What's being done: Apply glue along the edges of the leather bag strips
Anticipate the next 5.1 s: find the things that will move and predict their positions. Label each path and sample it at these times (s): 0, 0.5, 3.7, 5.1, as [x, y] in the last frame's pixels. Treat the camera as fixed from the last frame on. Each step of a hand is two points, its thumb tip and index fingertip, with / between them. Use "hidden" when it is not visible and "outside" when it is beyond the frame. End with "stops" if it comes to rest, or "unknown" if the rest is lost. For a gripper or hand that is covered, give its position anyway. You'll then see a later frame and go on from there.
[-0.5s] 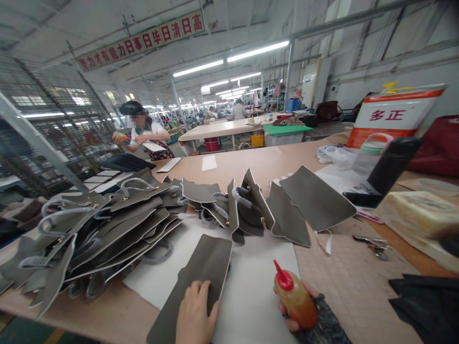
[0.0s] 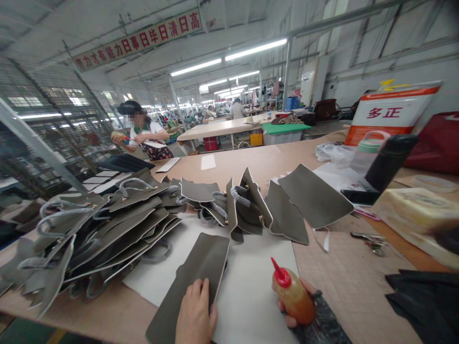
amber glue squeeze bottle with red nozzle: [294, 296] [294, 297] [282, 276] [259, 264]
olive leather bag panel with handle: [195, 286] [194, 286] [192, 306] [198, 302]
left hand: [205, 304]/[208, 282] [203, 306]/[208, 285] [222, 275]/[224, 280] [227, 275]/[228, 272]
right hand: [294, 278]/[279, 281] [295, 278]/[279, 284] [288, 257]/[283, 252] [264, 265]/[263, 253]

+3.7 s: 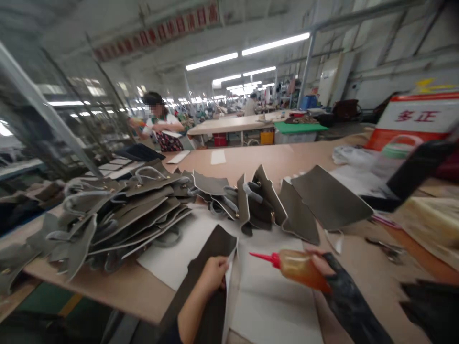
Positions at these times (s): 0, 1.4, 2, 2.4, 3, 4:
amber glue squeeze bottle with red nozzle: [300, 269] [275, 255] [278, 261] [278, 274] [278, 304] [275, 336]
right hand: [308, 251]/[300, 247] [280, 257]/[279, 245] [283, 260]/[282, 248] [284, 273]/[282, 260] [285, 303]/[283, 287] [283, 323]/[280, 308]

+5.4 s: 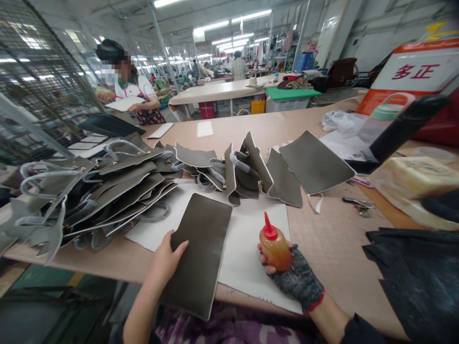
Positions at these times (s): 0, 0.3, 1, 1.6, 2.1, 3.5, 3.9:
amber glue squeeze bottle with red nozzle: [275, 248] [276, 241] [285, 238] [284, 240] [285, 240] stops
olive leather bag panel with handle: [197, 252] [202, 255] [208, 253] stops
left hand: [183, 240]/[172, 229] [188, 244]/[185, 231] [226, 248]/[231, 236] [229, 249]/[235, 218] [228, 252]/[234, 243] [188, 271]/[182, 247] [220, 266]/[230, 256]
right hand: [280, 240]/[265, 241] [283, 234]/[276, 234] [292, 233]/[279, 231] [291, 234]/[281, 231] [290, 234]/[280, 231] [293, 233]/[283, 234] [295, 231]/[285, 232]

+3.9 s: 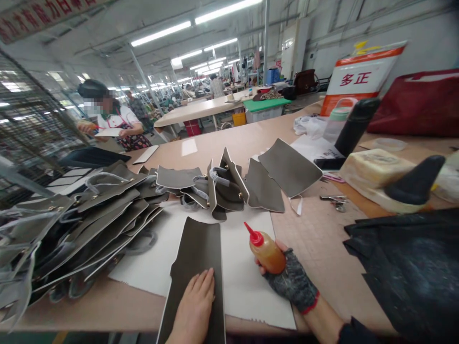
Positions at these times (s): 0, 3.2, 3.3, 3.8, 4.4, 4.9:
amber glue squeeze bottle with red nozzle: [268, 253] [266, 267] [269, 260] [258, 260] [237, 255] [229, 244]
olive leather bag panel with handle: [196, 279] [189, 175] stops
olive leather bag panel with handle: hidden [168, 297] [173, 292] [167, 289] [175, 296] [175, 303]
left hand: [205, 295]/[217, 281] [191, 306]/[188, 288] [192, 298]/[189, 284] [185, 295]/[192, 284] [191, 279]/[202, 271] [192, 278]/[203, 269]
right hand: [273, 243]/[263, 246] [266, 254]/[257, 262] [267, 248]/[258, 254] [259, 247]/[255, 250] [243, 250]/[243, 240] [236, 243]/[234, 233]

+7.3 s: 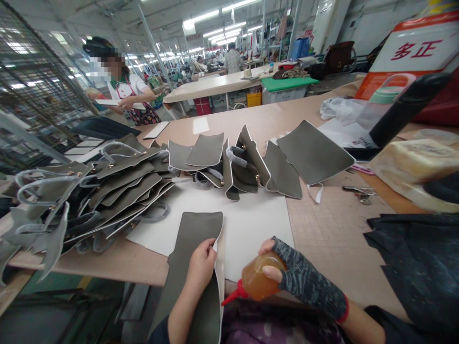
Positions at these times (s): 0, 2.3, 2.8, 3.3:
amber glue squeeze bottle with red nozzle: [261, 277] [300, 218] stops
olive leather bag panel with handle: [194, 272] hidden [211, 254] [210, 257]
right hand: [267, 268]/[264, 256] [310, 238]/[320, 225] [235, 259]/[243, 240] [238, 253]/[239, 234]

